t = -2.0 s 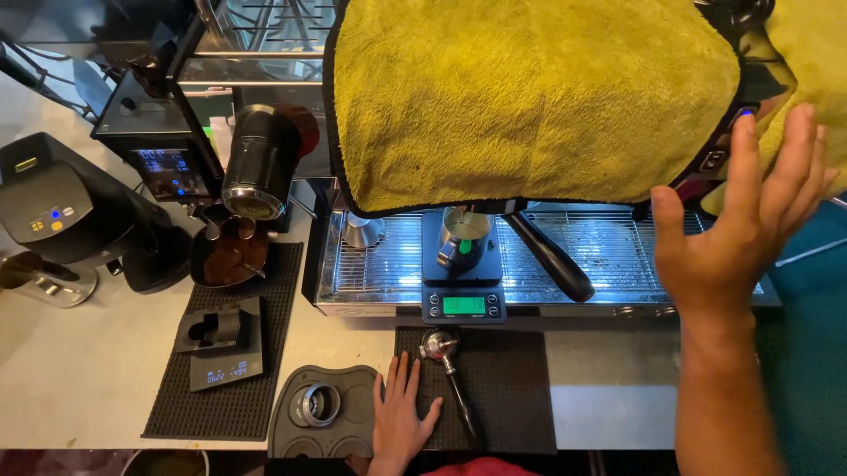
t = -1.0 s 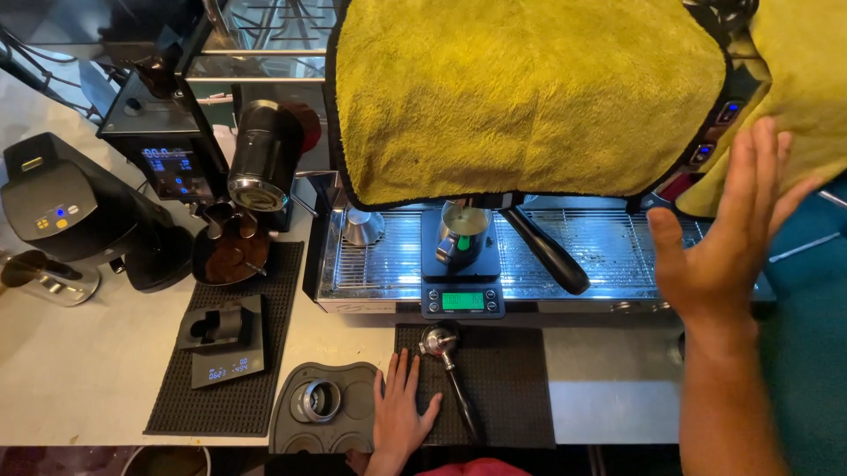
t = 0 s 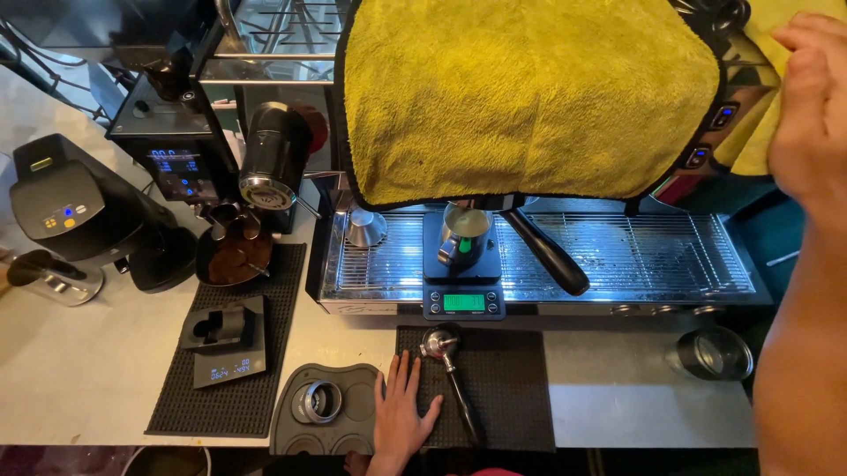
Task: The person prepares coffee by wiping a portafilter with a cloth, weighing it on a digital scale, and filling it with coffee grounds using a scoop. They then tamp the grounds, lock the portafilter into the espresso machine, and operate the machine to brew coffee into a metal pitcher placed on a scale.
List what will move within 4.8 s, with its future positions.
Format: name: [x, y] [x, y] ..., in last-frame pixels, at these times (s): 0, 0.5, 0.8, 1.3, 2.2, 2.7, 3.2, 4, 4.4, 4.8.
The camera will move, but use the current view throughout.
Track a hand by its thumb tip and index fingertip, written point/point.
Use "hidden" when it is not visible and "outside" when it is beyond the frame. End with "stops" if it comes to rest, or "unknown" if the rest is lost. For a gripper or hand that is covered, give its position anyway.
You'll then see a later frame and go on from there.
black-handled portafilter: [532, 237] [532, 237] [532, 237] [532, 237] [532, 237] [531, 231] [401, 217] [421, 225] [453, 266] [451, 350]
black scale with green display: [462, 278] [462, 278] [462, 278] [463, 279] [538, 278] stops
small steel espresso pitcher: [463, 235] [463, 235] [463, 235] [465, 236] [550, 223] [543, 229] stops
left hand: [441, 395]/[418, 357] [438, 394]/[417, 358] [423, 381]/[413, 368] [431, 314]/[421, 284] [494, 319]/[489, 290] [431, 388]/[434, 373] [434, 387]/[434, 372] [434, 387]/[434, 376] [434, 390]/[434, 380] [424, 396]/[426, 388]

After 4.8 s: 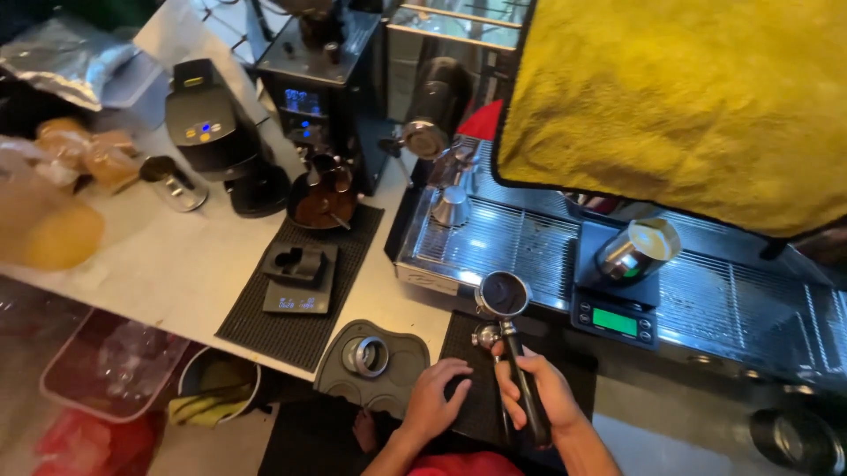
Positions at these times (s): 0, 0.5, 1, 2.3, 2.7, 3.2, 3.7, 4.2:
black-handled portafilter: [512, 341] [310, 376] [234, 394] [235, 388] [210, 374] [229, 375] [228, 400] [215, 405]
small stained yellow-grey cloth: [205, 403] [205, 403] [194, 416] [155, 422] [180, 424] [176, 419] [158, 422] [184, 414]
left hand: [466, 380]/[469, 373] [237, 429]/[246, 418] [139, 429]/[199, 407] [136, 443]/[142, 441] [189, 425]/[185, 433] [152, 432]/[178, 417] [138, 432]/[159, 427] [185, 394]/[203, 389]
right hand: [513, 356]/[491, 356] [317, 378]/[306, 392] [253, 416]/[246, 383] [238, 412]/[237, 413] [197, 412]/[212, 406] [204, 407]/[221, 401] [237, 418]/[238, 390] [224, 410]/[219, 402]

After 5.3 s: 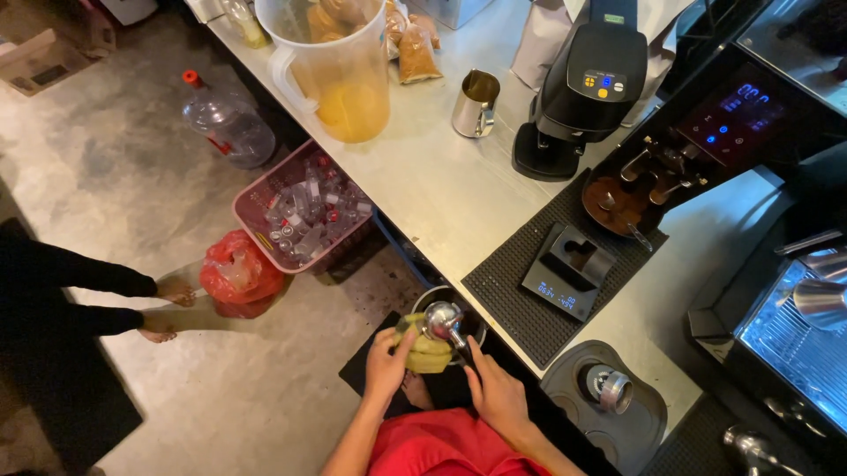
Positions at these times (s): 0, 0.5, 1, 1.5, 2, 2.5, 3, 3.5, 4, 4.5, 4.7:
black-handled portafilter: [459, 344] [472, 359] [470, 344] [466, 344] [544, 400] outside outside outside stops
black-handled portafilter: [750, 452] [750, 452] [750, 452] [750, 452] [750, 452] [750, 452] [750, 452] [750, 452] outside outside outside
small stained yellow-grey cloth: [422, 346] [434, 329] [433, 332] [394, 326] [409, 325] stops
left hand: [410, 333]/[410, 343] [449, 367]/[454, 327] [436, 348]/[448, 336] [358, 339]/[344, 334] [492, 354]/[502, 349] outside outside outside outside outside outside
right hand: [467, 371]/[469, 337] [485, 366]/[461, 362] [483, 368]/[467, 355] [475, 377]/[477, 344] [543, 420]/[533, 412] outside outside outside outside outside outside

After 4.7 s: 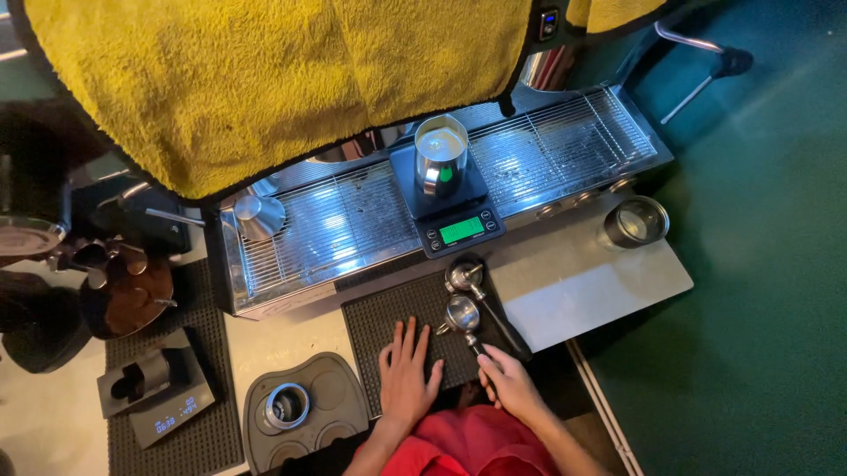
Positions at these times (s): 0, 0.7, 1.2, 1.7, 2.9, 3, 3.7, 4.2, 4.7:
black-handled portafilter: [476, 346] [432, 343] [301, 379] [195, 442] [154, 362] stops
metal dosing funnel ring: [287, 405] [287, 405] [254, 412] outside [115, 380] [104, 381] stops
left hand: [440, 359]/[426, 326] [389, 405]/[391, 389] [279, 423]/[257, 389] outside [128, 416]/[96, 370] [116, 418]/[82, 376] [114, 426]/[113, 403] stops
right hand: [480, 357]/[473, 349] [438, 360]/[438, 351] [305, 398]/[309, 389] [190, 462]/[216, 437] [146, 373]/[157, 354] [154, 383]/[155, 360] [89, 339]/[74, 286] [51, 319]/[32, 274] [244, 409]/[247, 383]

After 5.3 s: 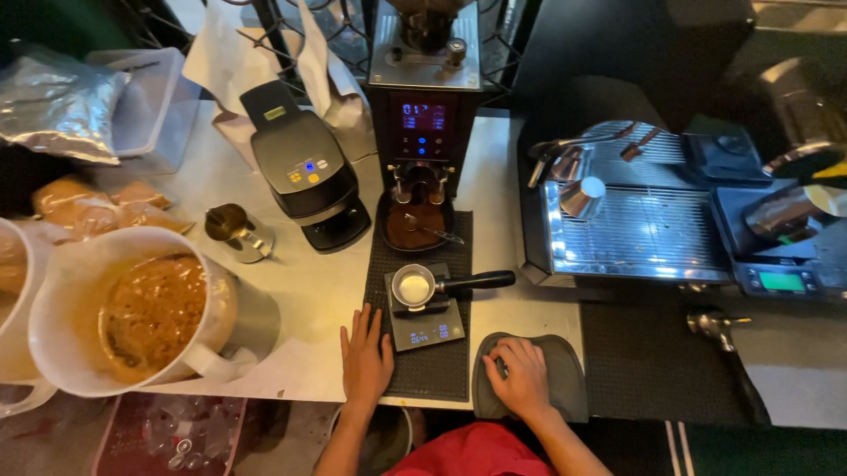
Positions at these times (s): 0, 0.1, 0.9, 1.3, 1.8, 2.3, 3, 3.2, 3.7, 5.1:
metal spoon: [437, 231] [437, 231] [437, 231] [435, 232] [430, 243] [436, 242] [445, 218] [442, 213] [441, 215] [441, 239]
right hand: [487, 360]/[492, 360] [487, 359]/[492, 360] [495, 331]/[494, 331] [448, 240]/[465, 241] [436, 241]/[444, 254] [445, 245]/[448, 251] [463, 241]/[460, 239] [473, 240]/[461, 240] [463, 237]/[464, 234] [459, 237]/[452, 241]

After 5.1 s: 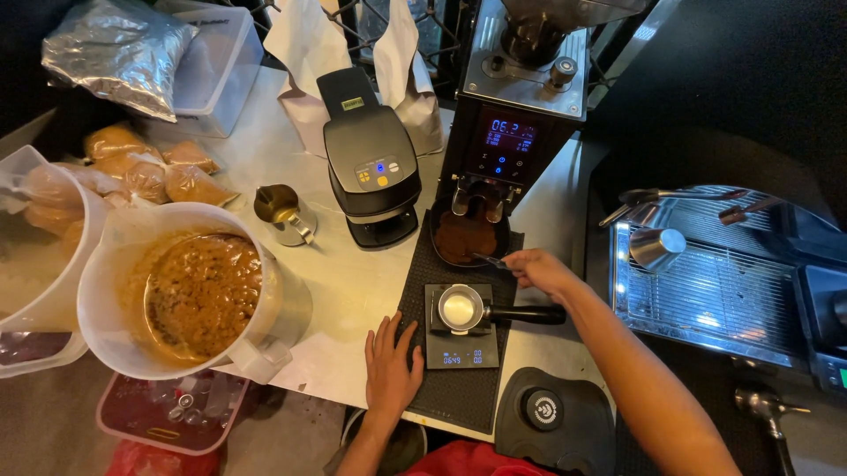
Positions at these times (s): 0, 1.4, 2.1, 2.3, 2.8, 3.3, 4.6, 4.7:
metal spoon: [487, 258] [491, 325] [508, 260] [491, 261] [509, 272] [497, 323] [499, 263] [502, 274]
right hand: [511, 263]/[502, 264] [531, 358]/[521, 341] [524, 266]/[518, 269] [515, 262]/[503, 270] [553, 279]/[537, 290] [541, 360]/[528, 341] [540, 270]/[523, 277] [549, 282]/[535, 292]

